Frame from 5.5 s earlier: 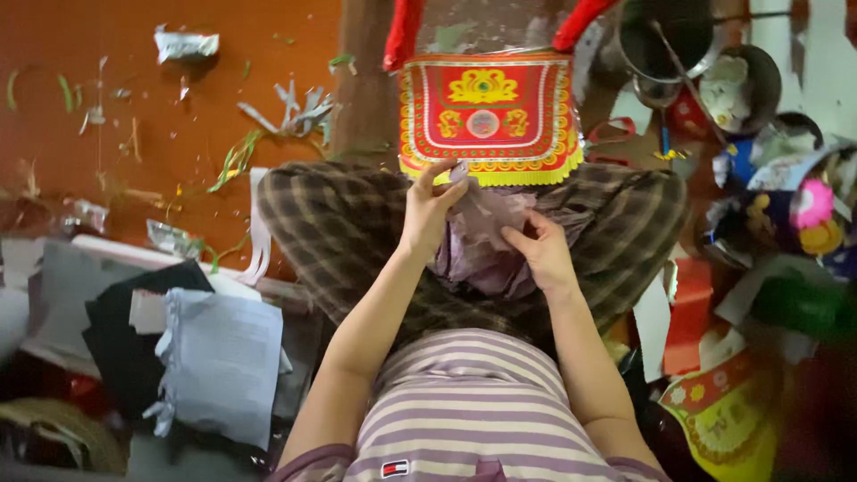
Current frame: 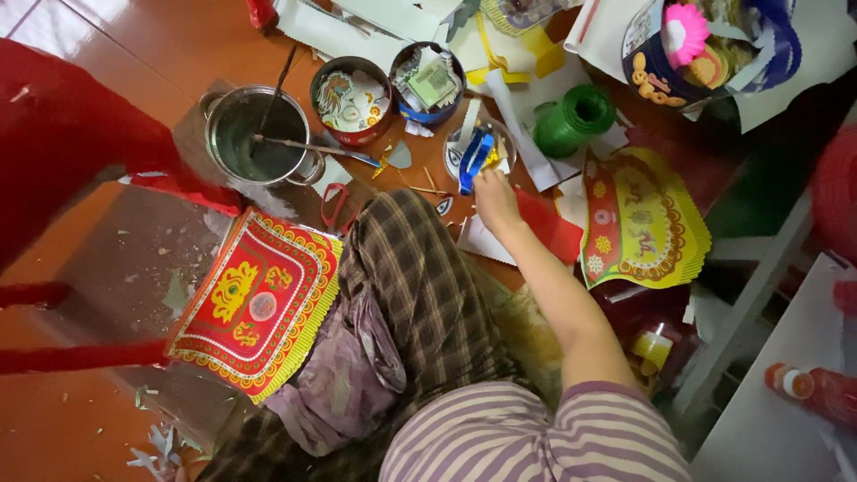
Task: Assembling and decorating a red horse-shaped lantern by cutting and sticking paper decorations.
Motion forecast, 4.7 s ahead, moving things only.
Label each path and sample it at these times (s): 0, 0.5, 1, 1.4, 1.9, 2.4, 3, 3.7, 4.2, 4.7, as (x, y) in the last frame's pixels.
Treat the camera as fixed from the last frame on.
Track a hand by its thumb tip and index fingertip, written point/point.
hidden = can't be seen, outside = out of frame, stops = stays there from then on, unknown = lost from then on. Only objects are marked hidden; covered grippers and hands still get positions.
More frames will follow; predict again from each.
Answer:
grey scalloped paper cutout: hidden hidden (486, 30) (499, 24) (264, 331) (266, 406) (228, 420) (232, 402) (249, 362) (276, 352)
stack of grey scalloped paper cutouts: (463, 19) (463, 19) (488, 30) (503, 23) (262, 333) (266, 405) (235, 411) (242, 390) (166, 453) outside
right hand: (475, 192)/(477, 184) (476, 144)/(472, 127) (479, 52)/(474, 60) (484, 48)/(483, 27) (310, 377)/(286, 375) outside (272, 438)/(273, 413) (275, 413)/(286, 403) (272, 369)/(266, 349) (292, 355)/(270, 334)

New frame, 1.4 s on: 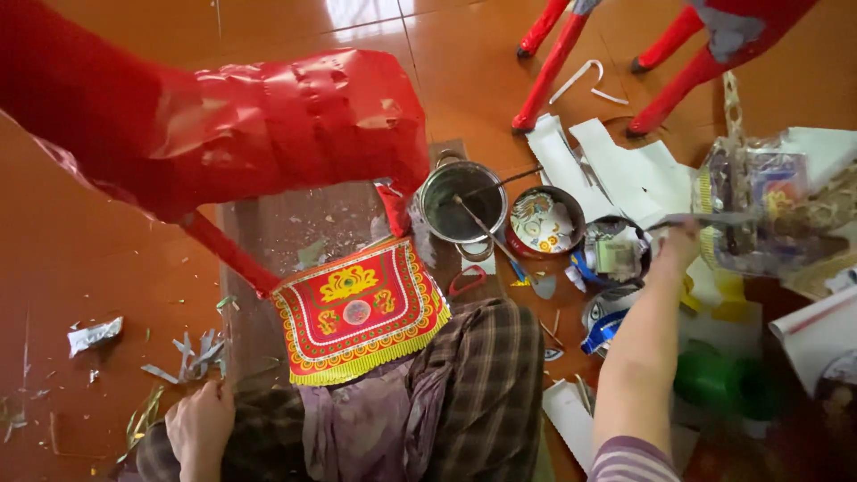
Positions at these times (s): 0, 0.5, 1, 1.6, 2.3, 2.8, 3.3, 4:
grey scalloped paper cutout: (707, 220) (386, 312) (327, 364) (313, 355) (319, 343) (345, 323) (354, 328) (375, 309)
stack of grey scalloped paper cutouts: (707, 220) (386, 313) (328, 364) (319, 352) (326, 339) (236, 338) (215, 363) (215, 363)
left hand: (224, 386)/(216, 400) (370, 354)/(361, 323) (317, 364)/(322, 360) (293, 377)/(325, 360) (324, 373)/(326, 355) (235, 351)/(229, 339) (358, 306)/(347, 292) (365, 299)/(366, 278)
right hand: (676, 226)/(685, 211) (384, 372)/(371, 356) outside (317, 394)/(330, 375) (330, 376)/(341, 375) (348, 340)/(355, 322) (361, 340)/(357, 311) (382, 325)/(391, 310)

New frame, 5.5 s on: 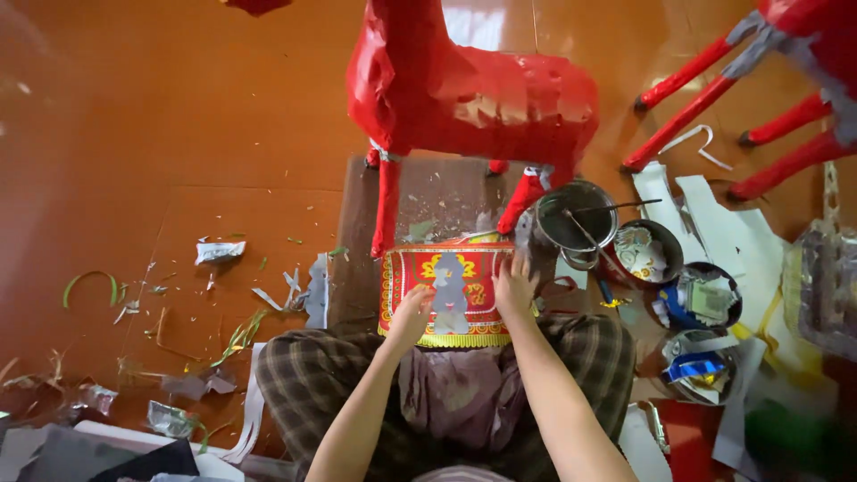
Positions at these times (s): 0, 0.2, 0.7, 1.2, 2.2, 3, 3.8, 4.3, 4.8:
red and yellow paper saddle decoration: (453, 295) (454, 292) (452, 299) (453, 293) (502, 187) (502, 171) (500, 170) (495, 172) (492, 170)
grey scalloped paper cutout: (450, 292) (450, 292) (452, 295) (454, 287) (496, 185) (497, 176) (493, 180) stops
left hand: (432, 305)/(436, 293) (429, 319)/(435, 310) (434, 339)/(427, 336) (441, 273)/(437, 267) (396, 133)/(392, 141) (401, 133)/(394, 140) (526, 91)/(504, 67) stops
right hand: (492, 276)/(503, 260) (493, 272)/(499, 259) (493, 267)/(495, 267) (478, 283)/(485, 262) (598, 147)/(603, 162) (588, 137)/(590, 152) (595, 118)/(599, 121) (609, 117)/(602, 116) (595, 112)/(605, 111)

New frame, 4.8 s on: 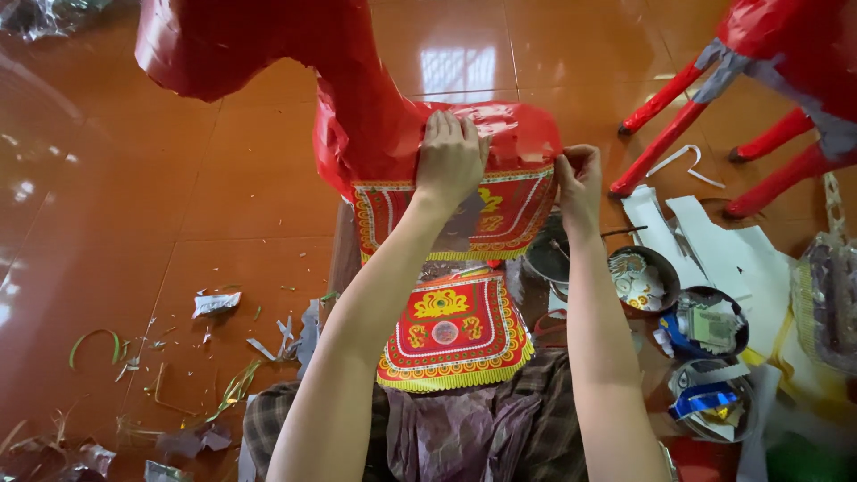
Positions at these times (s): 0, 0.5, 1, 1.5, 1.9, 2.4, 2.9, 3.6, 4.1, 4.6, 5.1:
grey scalloped paper cutout: (461, 224) (436, 224) stops
white paper strips: (232, 454) (232, 454) (232, 454) (232, 454) (232, 454) (227, 432) (208, 443) outside stops
left hand: (484, 135)/(461, 119) (486, 134)/(483, 87) (359, 194)/(279, 128) (304, 196)/(295, 183) (195, 373)/(185, 379) (254, 419)/(247, 410) (251, 433)/(247, 425) outside/(197, 476) outside outside outside
right hand: (555, 154)/(566, 152) (552, 213)/(559, 180) (496, 317)/(488, 316) (488, 329)/(484, 322) (507, 321)/(515, 326) (517, 318)/(515, 315) (512, 313)/(513, 310) (509, 313)/(513, 310) unknown

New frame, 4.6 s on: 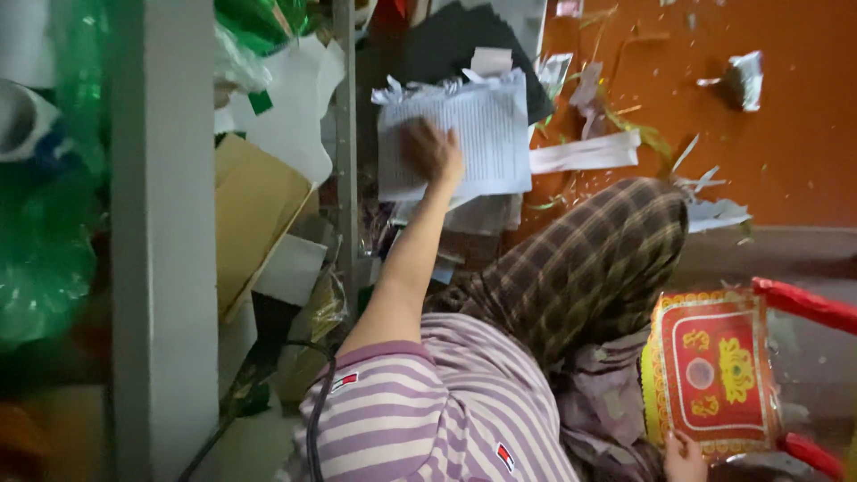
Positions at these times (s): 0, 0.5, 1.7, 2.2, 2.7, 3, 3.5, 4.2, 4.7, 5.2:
stack of printed pages with torn edge: (455, 138) (449, 132) (464, 113) stops
blank white paper sheet: hidden hidden hidden (481, 149) (562, 239) (543, 274) (541, 286) (593, 293) (610, 300) (641, 348)
single printed paper sheet: hidden hidden hidden hidden hidden hidden (591, 265) (550, 73) (482, 119) (482, 119)
left hand: (452, 128)/(425, 116) (384, 119)/(353, 112) (486, 176)/(484, 175) (484, 90)/(476, 85) (625, 171)/(628, 174) (592, 224)/(614, 217) (581, 251)/(596, 258) (496, 86)/(505, 68) (447, 114)/(445, 98) (644, 284)/(662, 272)
right hand: (667, 430)/(674, 432) (667, 426)/(669, 423) (665, 430)/(670, 428) (663, 438)/(670, 434) (696, 360)/(719, 334) (610, 259)/(637, 250) (614, 294)/(608, 285) (677, 325)/(678, 322) (720, 326)/(711, 323) (764, 408)/(755, 410)

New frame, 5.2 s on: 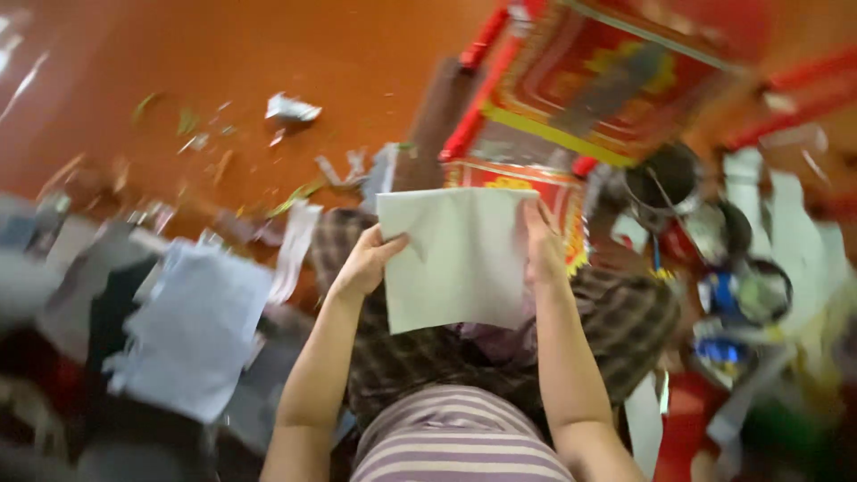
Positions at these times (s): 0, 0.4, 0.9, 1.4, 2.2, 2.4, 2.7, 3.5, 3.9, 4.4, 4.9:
blank white paper sheet: (458, 258) (479, 239) (482, 212) (465, 191) (354, 161) (330, 182) (329, 196) (342, 202) (368, 222) (377, 243) (380, 264)
red-handled scissors: hidden (660, 253) (639, 256) (627, 268) (472, 331) (458, 323) (455, 322) (455, 328) (456, 326) (463, 307) (461, 289)
left hand: (404, 237)/(401, 216) (439, 209)/(439, 189) (453, 244)/(456, 229) (433, 241)/(430, 223) (344, 243)/(324, 216) (328, 256)/(311, 236) (324, 269)/(306, 253) (335, 277)/(321, 260) (345, 282)/(334, 266) (348, 300)/(342, 283) (357, 310)/(351, 299)
right hand: (523, 195)/(529, 193) (523, 256)/(527, 248) (607, 256)/(604, 255) (635, 268)/(634, 260) (464, 345)/(447, 310) (447, 331)/(436, 300) (443, 328)/(433, 301) (445, 322)/(438, 316) (447, 314)/(442, 318) (451, 302)/(451, 279) (443, 274)/(435, 271)

